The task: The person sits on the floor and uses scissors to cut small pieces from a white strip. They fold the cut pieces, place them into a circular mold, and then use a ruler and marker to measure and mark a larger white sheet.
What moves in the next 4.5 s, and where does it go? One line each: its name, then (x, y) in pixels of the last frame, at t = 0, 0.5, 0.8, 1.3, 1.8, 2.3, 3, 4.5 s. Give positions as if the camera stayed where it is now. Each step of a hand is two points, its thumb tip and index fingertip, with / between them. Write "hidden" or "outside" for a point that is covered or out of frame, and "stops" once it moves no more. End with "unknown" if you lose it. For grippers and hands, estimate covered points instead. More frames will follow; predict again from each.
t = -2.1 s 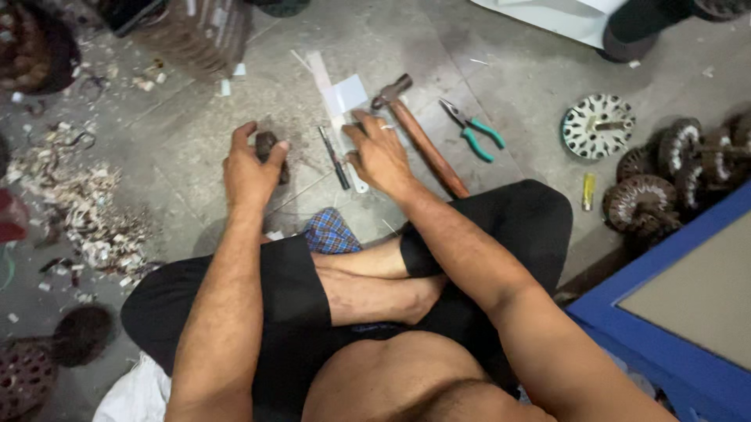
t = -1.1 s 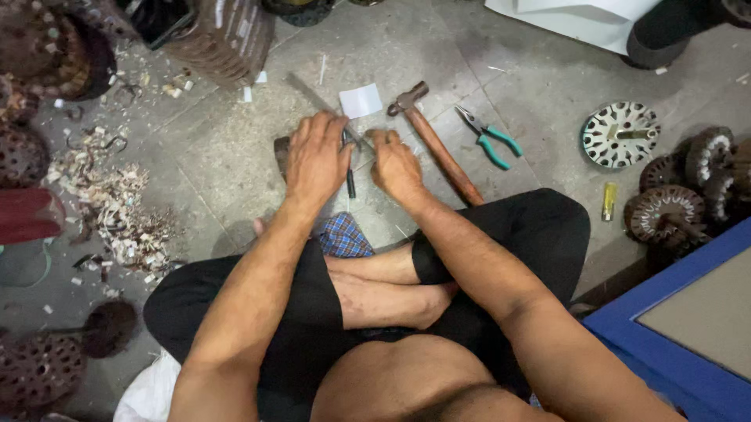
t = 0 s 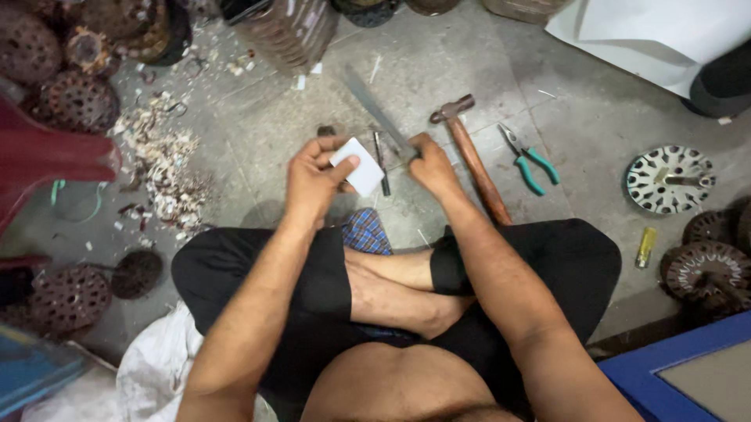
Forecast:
steel ruler: (378, 113) (398, 90) (400, 99) (410, 124) stops
square white sheet: (358, 166) (367, 160) (377, 177) (378, 170) hidden hidden hidden hidden
small white strip: (300, 82) (300, 82) (300, 82) (300, 82) (300, 82) (332, 100) (333, 99) (346, 112)
small white paper piece: (316, 68) (316, 68) (316, 68) (318, 63) (344, 96) hidden hidden (346, 99)
left hand: (354, 159)/(344, 138) (365, 160)/(362, 144) (371, 174)/(360, 146) (363, 178)/(366, 158) (363, 178)/(364, 159) (366, 176)/(367, 165) (371, 176)/(374, 171) (374, 180)/(375, 171)
right hand: (415, 158)/(409, 136) (410, 146)/(417, 114) (402, 155)/(403, 124) (322, 84)/(304, 67) (343, 109)/(335, 86) (335, 95)/(321, 77) (328, 98)/(332, 90) (343, 124)/(331, 94)

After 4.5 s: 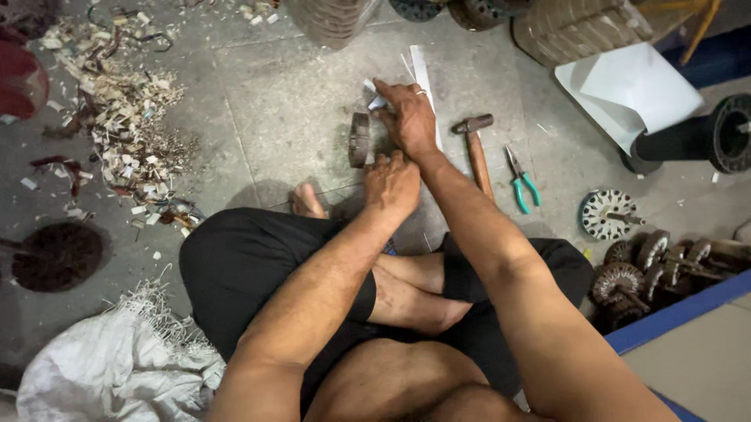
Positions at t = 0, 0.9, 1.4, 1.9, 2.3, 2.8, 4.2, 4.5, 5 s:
black-handled scissors: hidden hidden hidden hidden (527, 402) (513, 393) (548, 413) (531, 374) (527, 365)
small white strip: (375, 102) (487, 161) (508, 156) (515, 204) (460, 206) (478, 199) (488, 198) (486, 201) (480, 209)
left hand: (405, 179)/(405, 170) (439, 153)/(443, 147) (449, 163)/(449, 148) (452, 188)/(451, 177) (419, 182)/(415, 179) (428, 189)/(424, 174) (439, 186)/(439, 172) (441, 188)/(438, 173) (445, 189)/(444, 177)
right hand: (378, 114)/(376, 80) (445, 169)/(463, 136) (468, 166)/(478, 130) (561, 340)/(568, 325) outside/(518, 416) (494, 395)/(517, 390) outside (525, 421)/(522, 400) (496, 400)/(527, 371)

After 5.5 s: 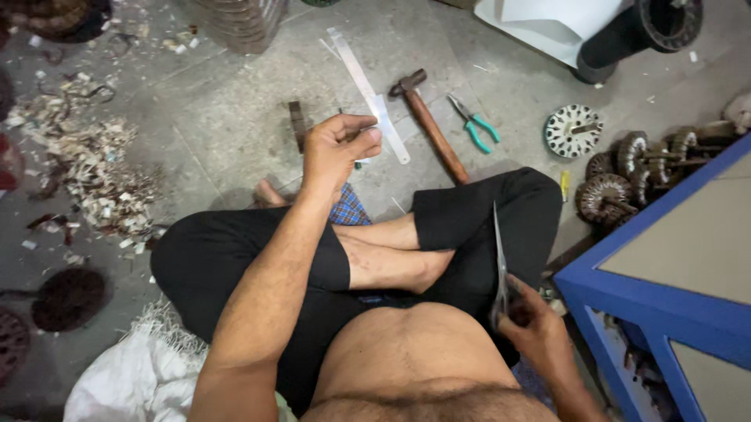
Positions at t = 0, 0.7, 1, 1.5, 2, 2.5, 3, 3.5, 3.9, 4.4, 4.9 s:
black-handled scissors: (501, 275) (413, 201) (408, 199) (406, 198) (409, 197) (413, 171) (411, 135) (412, 155) stops
small white strip: (381, 117) (394, 125) (392, 124) (392, 124) (391, 129) (380, 124) (379, 123) (430, 199) (414, 249) (419, 285) (432, 292)
left hand: (375, 133)/(374, 122) (387, 139)/(386, 131) (384, 137)/(385, 130) (385, 138)/(386, 131) (386, 136)/(385, 130) (374, 127)/(377, 113) (375, 128)/(372, 116) (421, 222)/(432, 211) (415, 263)/(409, 241) (411, 288)/(413, 278) (422, 297)/(427, 283)
right hand: (491, 317)/(511, 278) (412, 251)/(414, 195) (402, 249)/(410, 191) (399, 247)/(408, 188) (399, 244)/(409, 190) (400, 199)/(418, 154) (403, 171)/(412, 144) (440, 200)/(437, 190) (424, 252)/(423, 244) (428, 290)/(428, 281) (441, 287)/(437, 276)

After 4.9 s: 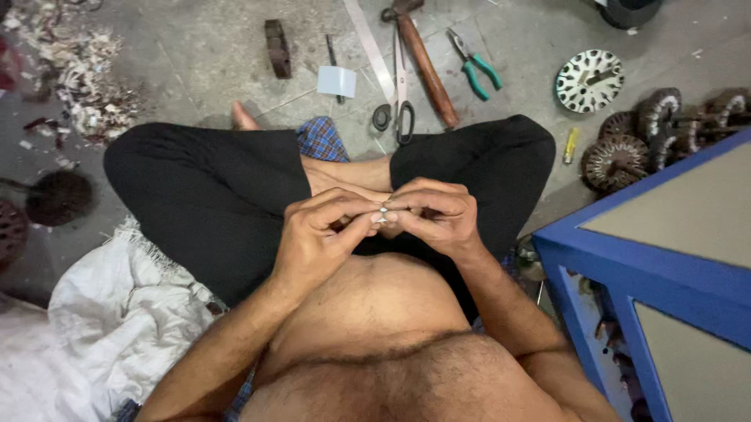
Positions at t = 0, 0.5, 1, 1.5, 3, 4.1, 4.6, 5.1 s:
small white strip: (383, 215) (388, 212) (383, 213) (383, 210) (400, 233) hidden hidden (416, 280)
left hand: (369, 216)/(375, 201) (378, 212)/(381, 196) (376, 210)/(377, 198) (373, 209)/(370, 196) (390, 239)/(388, 226) outside outside (386, 310)/(385, 276)
right hand: (395, 213)/(392, 200) (394, 205)/(395, 196) (388, 208)/(392, 196) (391, 207)/(392, 197) (400, 231)/(412, 216) (412, 359)/(428, 348) (442, 385)/(466, 376) (414, 286)/(431, 285)

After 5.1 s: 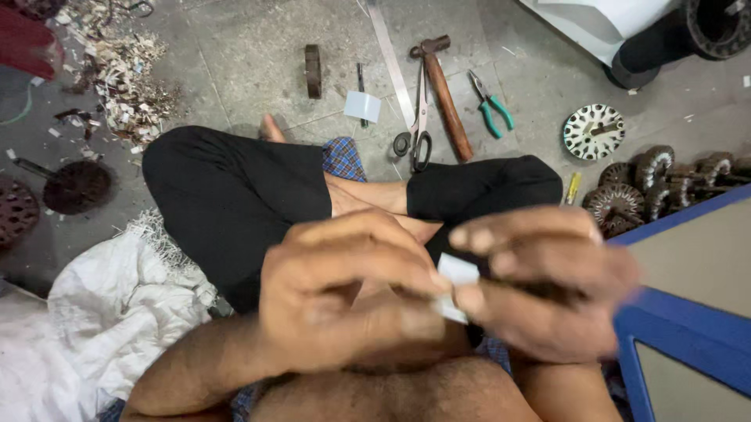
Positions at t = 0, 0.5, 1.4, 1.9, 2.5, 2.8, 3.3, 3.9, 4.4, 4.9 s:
small white strip: (455, 285) (411, 193) (409, 199) (411, 203) (377, 163) (350, 121) (334, 73) (315, 60) stops
left hand: (425, 311)/(430, 278) (402, 199)/(405, 176) (400, 202)/(401, 187) (404, 203)/(407, 188) (368, 168)/(361, 140) (342, 128)/(339, 109) (291, 60)/(289, 62) (297, 64)/(300, 60) (292, 60)/(298, 55) (295, 59)/(298, 50)
right hand: (450, 292)/(467, 292) (426, 197)/(427, 181) (420, 205)/(420, 186) (421, 199)/(423, 187) (392, 167)/(387, 155) (360, 130)/(357, 122) (342, 72)/(343, 69) (320, 59)/(322, 57) (325, 56)/(325, 51) (322, 53)/(323, 35)

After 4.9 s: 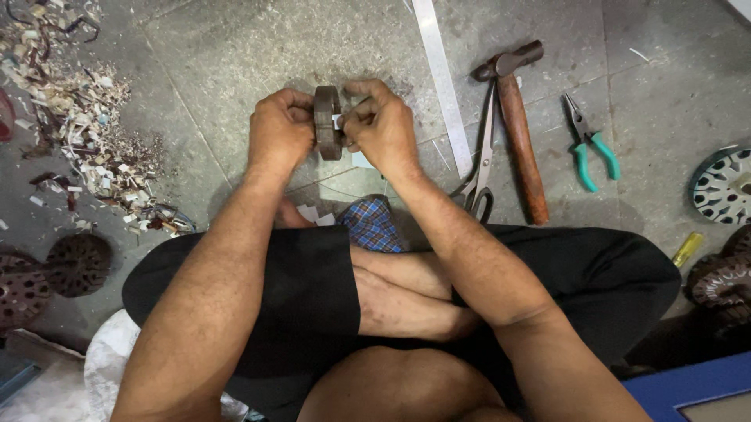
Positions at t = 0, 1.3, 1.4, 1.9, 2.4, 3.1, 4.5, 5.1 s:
black-handled scissors: (485, 163) (485, 163) (485, 163) (481, 158) (483, 137) (470, 145) (446, 291) (456, 226)
small white strip: (337, 121) (341, 124) (341, 123) (295, 118) (396, 350) (416, 420) outside outside
dark metal ring: (327, 122) (330, 125) (331, 125) (337, 140) stops
left hand: (311, 124)/(314, 107) (314, 129)/(315, 105) (317, 127)/(315, 105) (285, 119)/(292, 106) (392, 358)/(394, 332) outside/(414, 406) outside outside
right hand: (348, 120)/(349, 88) (373, 102)/(378, 59) (382, 93)/(387, 53) (470, 202)/(485, 188) (452, 206)/(482, 187) (457, 223)/(474, 188) outside/(457, 380) (440, 327)/(471, 263)

